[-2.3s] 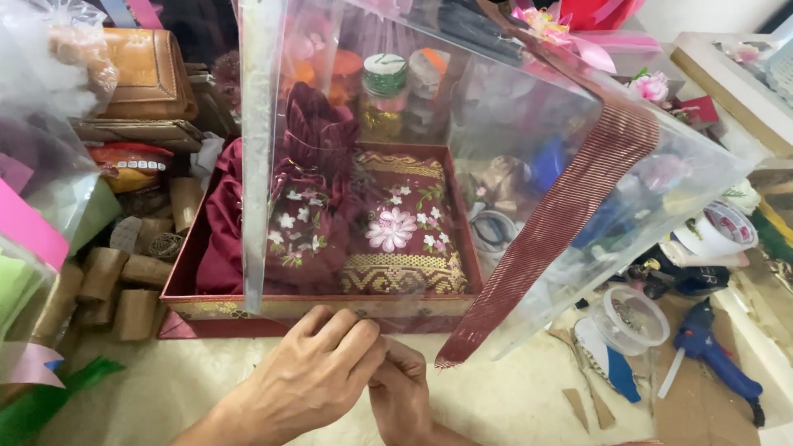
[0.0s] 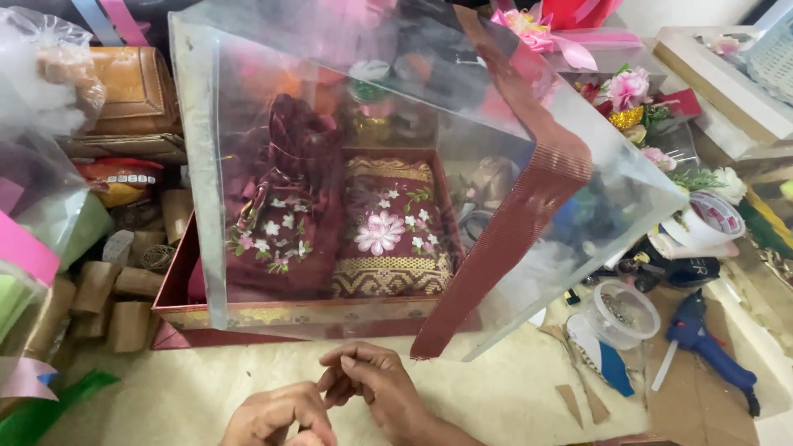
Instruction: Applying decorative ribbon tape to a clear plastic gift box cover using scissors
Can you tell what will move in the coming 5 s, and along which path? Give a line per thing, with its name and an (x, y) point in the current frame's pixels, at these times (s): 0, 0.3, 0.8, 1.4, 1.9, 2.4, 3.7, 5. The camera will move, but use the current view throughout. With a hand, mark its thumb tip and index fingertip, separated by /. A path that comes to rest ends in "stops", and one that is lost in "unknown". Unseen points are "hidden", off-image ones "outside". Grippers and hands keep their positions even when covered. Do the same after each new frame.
clear plastic box cover with maroon ribbon: (415, 167) (415, 167) (415, 167) (415, 167) (409, 185) (400, 185) (404, 126) (424, 130)
left hand: (326, 431)/(332, 444) (333, 400)/(331, 399) (368, 403)/(365, 373) (377, 405)/(397, 401) (348, 357)/(347, 334) (350, 345)/(356, 328) (269, 167)/(416, 123) (275, 172)/(416, 116)
right hand: (341, 358)/(323, 363) (347, 361)/(329, 386) (377, 405)/(364, 391) (545, 424)/(528, 419) (584, 363)/(584, 339) (568, 383)/(560, 360) (400, 212)/(391, 183) (407, 212)/(399, 213)

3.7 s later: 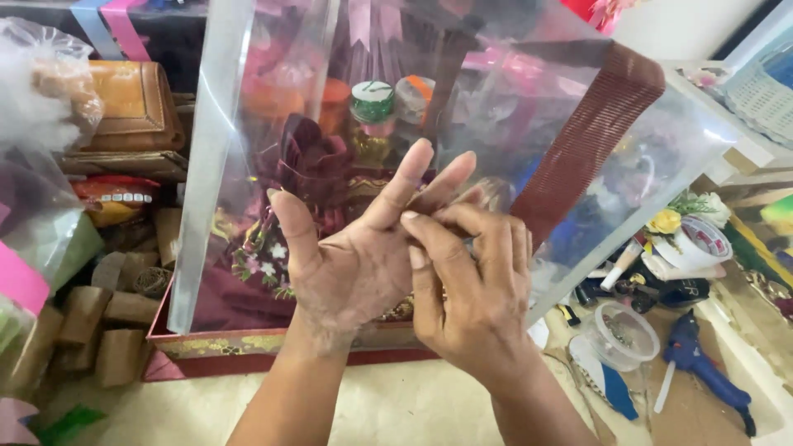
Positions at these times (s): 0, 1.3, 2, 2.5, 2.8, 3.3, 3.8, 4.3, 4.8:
clear plastic box cover with maroon ribbon: (421, 155) (440, 159) (437, 157) stops
left hand: (280, 194)/(432, 152) (290, 200)/(433, 145) (285, 206)/(427, 146) (277, 204)/(414, 140) (277, 203)/(417, 138) (279, 203)/(417, 139) (273, 208)/(411, 141) (275, 203)/(410, 139) (274, 199)/(408, 137)
right hand: (421, 244)/(412, 214) (423, 241)/(415, 242) (413, 246)/(409, 239) (410, 244)/(404, 228) (408, 246)/(405, 241) (411, 253)/(404, 259) (409, 247)/(404, 235) (407, 242)/(399, 234) (408, 247)/(403, 228)

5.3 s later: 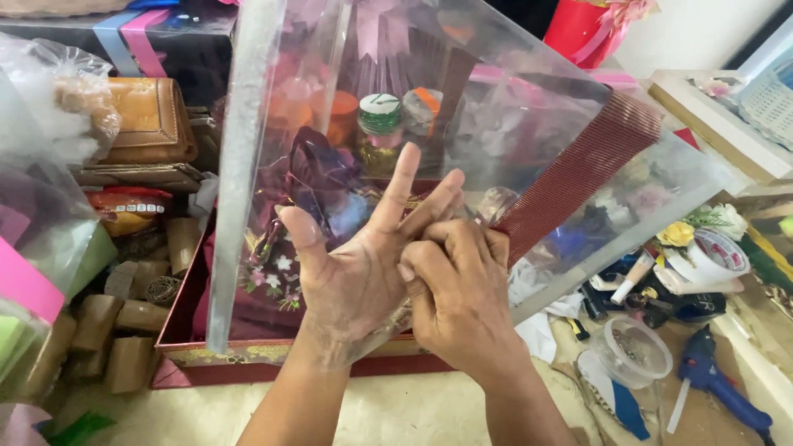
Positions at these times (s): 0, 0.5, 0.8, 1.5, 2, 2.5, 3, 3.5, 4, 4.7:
clear plastic box cover with maroon ribbon: (440, 173) (436, 172) (424, 166) (432, 174) (433, 184) (436, 185) (428, 184) (425, 188) (422, 188) (418, 185)
left hand: (284, 213)/(418, 155) (280, 213)/(413, 157) (267, 202)/(396, 146) (363, 230)/(410, 244) (364, 354)/(368, 340) (393, 260)/(376, 259) (377, 241)/(369, 255) (377, 245)/(363, 254) (367, 241)/(357, 253) (367, 241)/(361, 245)
right hand: (418, 264)/(409, 271) (406, 259)/(405, 260) (401, 265)/(405, 258) (450, 252)/(446, 239) (451, 265)/(438, 253) (457, 273)/(446, 257) (452, 274)/(441, 257) (443, 276)/(430, 263) stops

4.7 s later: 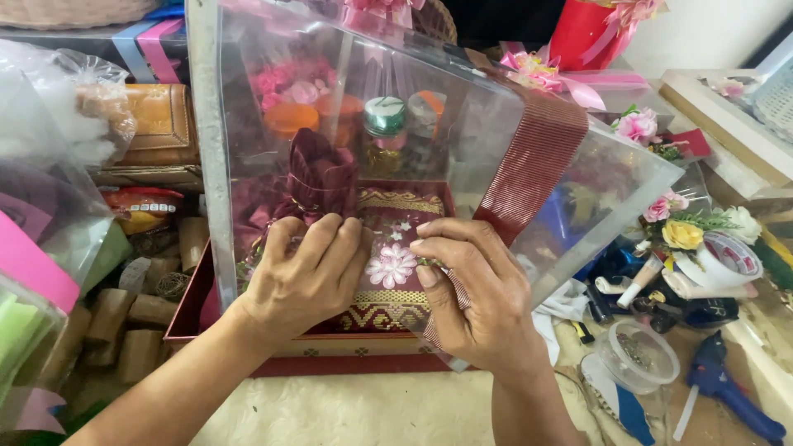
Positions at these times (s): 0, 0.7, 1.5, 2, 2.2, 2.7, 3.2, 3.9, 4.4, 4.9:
clear plastic box cover with maroon ribbon: (409, 180) (393, 179) (395, 172) stops
small strip of clear tape: hidden hidden hidden hidden hidden hidden (353, 324) (355, 317) (353, 355) (365, 357)
left hand: (361, 234)/(356, 238) (339, 264)/(335, 279) (356, 265)/(345, 260) (358, 245)/(347, 258) (359, 256)/(351, 268) (354, 285)/(344, 297) (346, 331)/(337, 337) (334, 336)/(346, 331) (342, 381)/(349, 388) unknown
right hand: (427, 262)/(417, 248) (409, 289)/(392, 267) (410, 268)/(388, 238) (414, 268)/(379, 241) (425, 267)/(368, 238) (410, 273)/(360, 239) (413, 285)/(351, 244) (409, 281)/(347, 238) (416, 283)/(348, 244) (417, 269)/(359, 232)

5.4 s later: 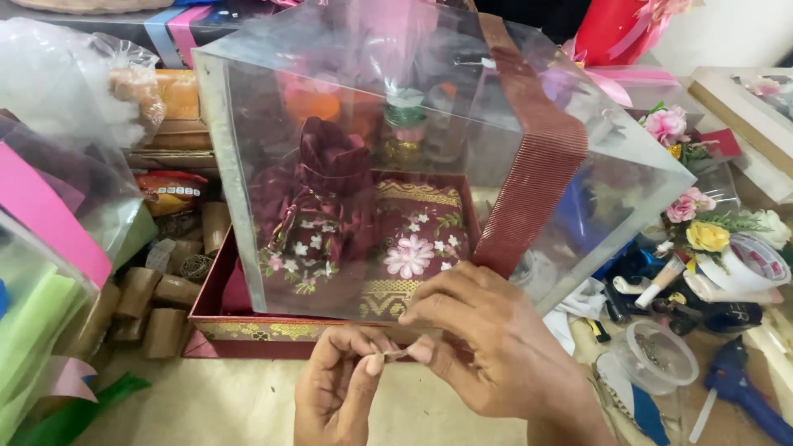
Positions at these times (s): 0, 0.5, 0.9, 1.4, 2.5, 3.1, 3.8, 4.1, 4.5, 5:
clear plastic box cover with maroon ribbon: (421, 167) (421, 167) (421, 167) (421, 167) (421, 167) (426, 189) (449, 194) (464, 202) (473, 195) (464, 198)
small strip of clear tape: (395, 353) (430, 364) hidden hidden hidden hidden hidden hidden hidden hidden
left hand: (375, 356)/(374, 358) (408, 380)/(405, 370) (402, 411)/(410, 371) outside/(466, 404) unknown
right hand: (413, 341)/(405, 321) (458, 357)/(453, 358) (458, 395)/(443, 371) (519, 429)/(510, 400) (641, 415)/(633, 389) (637, 405)/(635, 389) (505, 412)/(494, 398) (445, 360)/(440, 324) (446, 332)/(441, 295) (435, 331)/(429, 297)

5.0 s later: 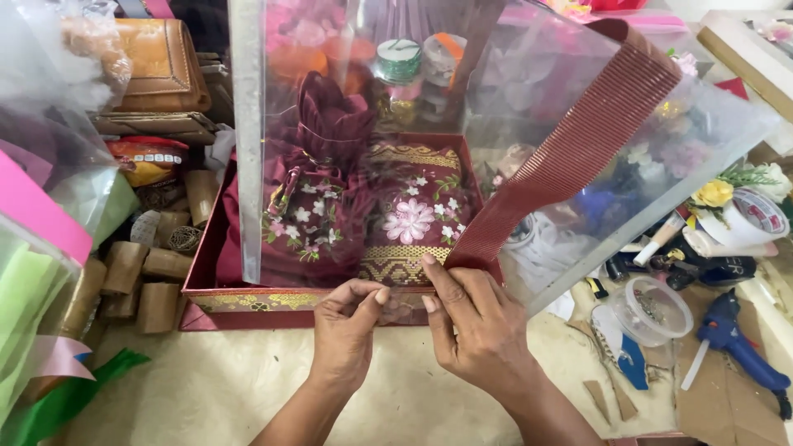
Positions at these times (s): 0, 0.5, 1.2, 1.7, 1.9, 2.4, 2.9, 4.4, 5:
left hand: (386, 292)/(387, 291) (387, 292)/(405, 280) (398, 282)/(405, 277) (391, 286)/(405, 276) (389, 286)/(402, 279) (392, 285)/(402, 280) (393, 286)/(405, 275) (388, 284)/(404, 275) (385, 282)/(392, 284)
right hand: (434, 292)/(427, 257) (442, 295)/(432, 264) (449, 284)/(436, 258) (440, 288)/(429, 263) (440, 292)/(427, 268) (439, 291)/(426, 268) (442, 288)/(428, 266) (437, 296)/(423, 276) (422, 299)/(413, 281)

